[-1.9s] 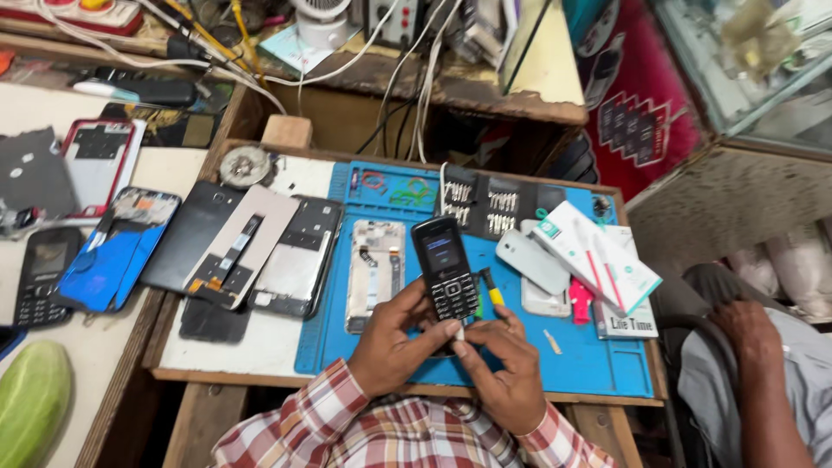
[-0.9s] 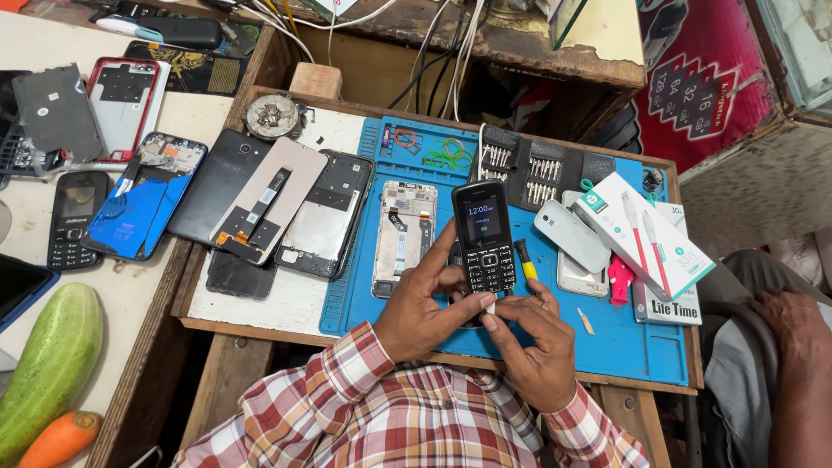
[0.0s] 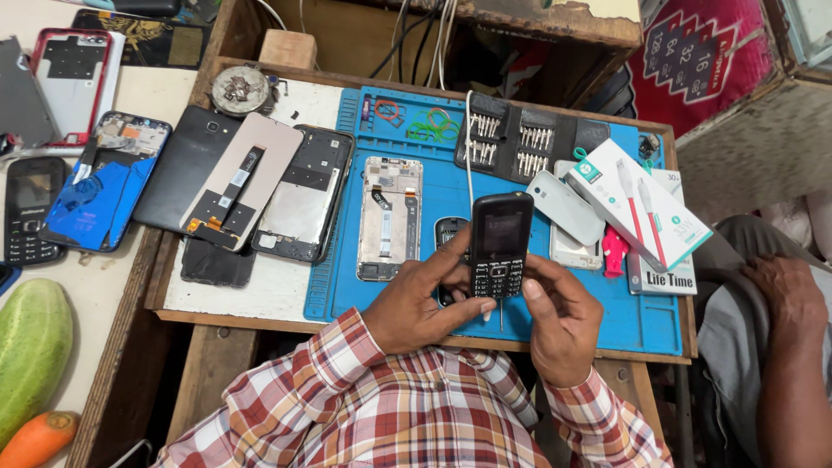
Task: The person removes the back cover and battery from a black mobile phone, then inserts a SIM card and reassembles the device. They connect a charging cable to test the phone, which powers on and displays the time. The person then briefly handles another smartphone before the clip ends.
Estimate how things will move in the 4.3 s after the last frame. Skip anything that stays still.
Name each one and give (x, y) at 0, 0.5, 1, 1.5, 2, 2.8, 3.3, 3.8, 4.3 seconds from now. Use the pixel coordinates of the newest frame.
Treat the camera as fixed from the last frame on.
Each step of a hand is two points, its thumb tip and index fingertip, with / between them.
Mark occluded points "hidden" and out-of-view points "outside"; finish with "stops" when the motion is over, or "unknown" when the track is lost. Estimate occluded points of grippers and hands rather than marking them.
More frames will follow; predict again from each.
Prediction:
black keypad phone: (501, 246) (512, 258) stops
left hand: (487, 309)/(476, 213) (489, 318)/(486, 223) stops
right hand: (528, 284)/(524, 257) (522, 289)/(518, 268) (527, 287)/(520, 269) (527, 287)/(520, 268) (526, 289)/(520, 269) stops

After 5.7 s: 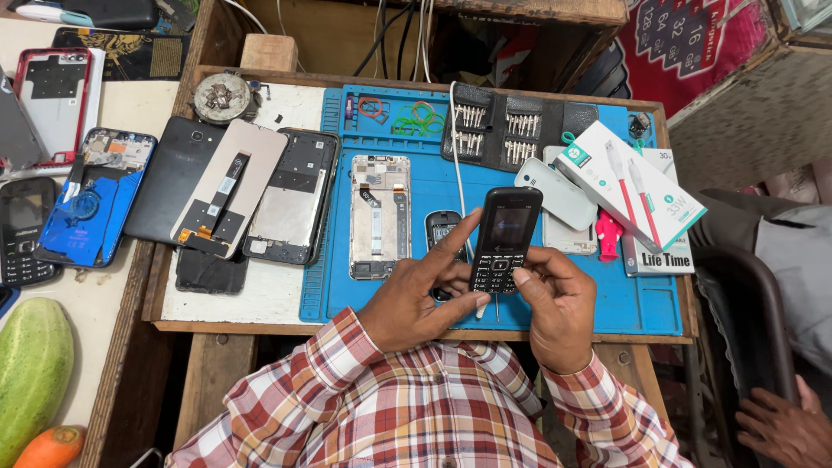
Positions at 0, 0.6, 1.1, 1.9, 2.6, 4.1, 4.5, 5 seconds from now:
black keypad phone: (504, 241) (507, 241) (506, 242) (507, 251) (492, 258) (509, 251) (492, 227) (471, 206)
white charging cable: (481, 311) (483, 309) (484, 309) (486, 316) (479, 325) (486, 317) (482, 302) (474, 283)
left hand: (484, 303)/(473, 205) (486, 303)/(478, 205) (484, 301)/(477, 207) (489, 306)/(485, 211) (481, 311)/(472, 226) (485, 308)/(482, 216) (477, 290)/(459, 196) (466, 271)/(440, 189)
right hand: (519, 273)/(512, 254) (519, 272)/(512, 255) (519, 273)/(512, 257) (516, 276)/(505, 260) (501, 282)/(491, 266) (517, 280)/(506, 262) (511, 284)/(508, 243) (499, 285)/(501, 246)

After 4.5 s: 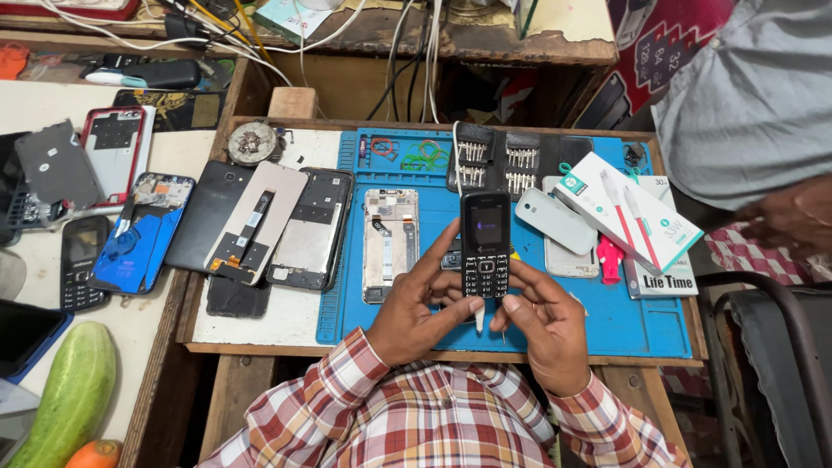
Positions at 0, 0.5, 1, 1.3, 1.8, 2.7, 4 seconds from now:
black keypad phone: (486, 246) (465, 228) (468, 232) (463, 227) (470, 234) (446, 245) (363, 266)
white charging cable: (480, 317) (473, 300) (475, 304) (473, 301) (476, 302) (466, 305) (422, 315)
left hand: (475, 306)/(453, 219) (464, 288)/(437, 213) (467, 291)/(449, 225) (463, 290)/(447, 228) (466, 293)/(450, 231) (423, 248)/(413, 206) outside
right hand: (509, 300)/(505, 261) (499, 302)/(500, 264) (495, 310)/(489, 287) (485, 317)/(480, 294) (481, 321)/(481, 295) (474, 323)/(477, 300) (460, 316)/(468, 310)

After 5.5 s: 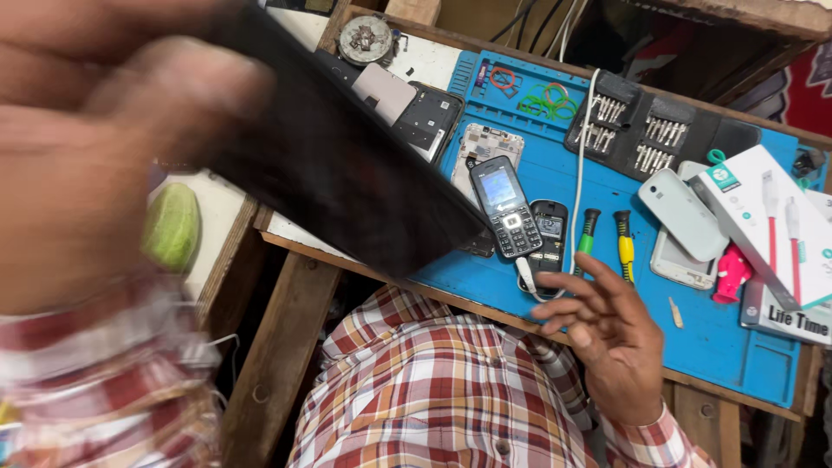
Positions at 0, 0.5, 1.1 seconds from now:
large black smartphone: (341, 153) (529, 242) (545, 237)
left hand: (330, 121)/(334, 70) (535, 158)/(544, 158) (491, 164)/(597, 193)
right hand: (574, 322)/(581, 260) (536, 321)/(546, 256) (540, 330)/(555, 262)

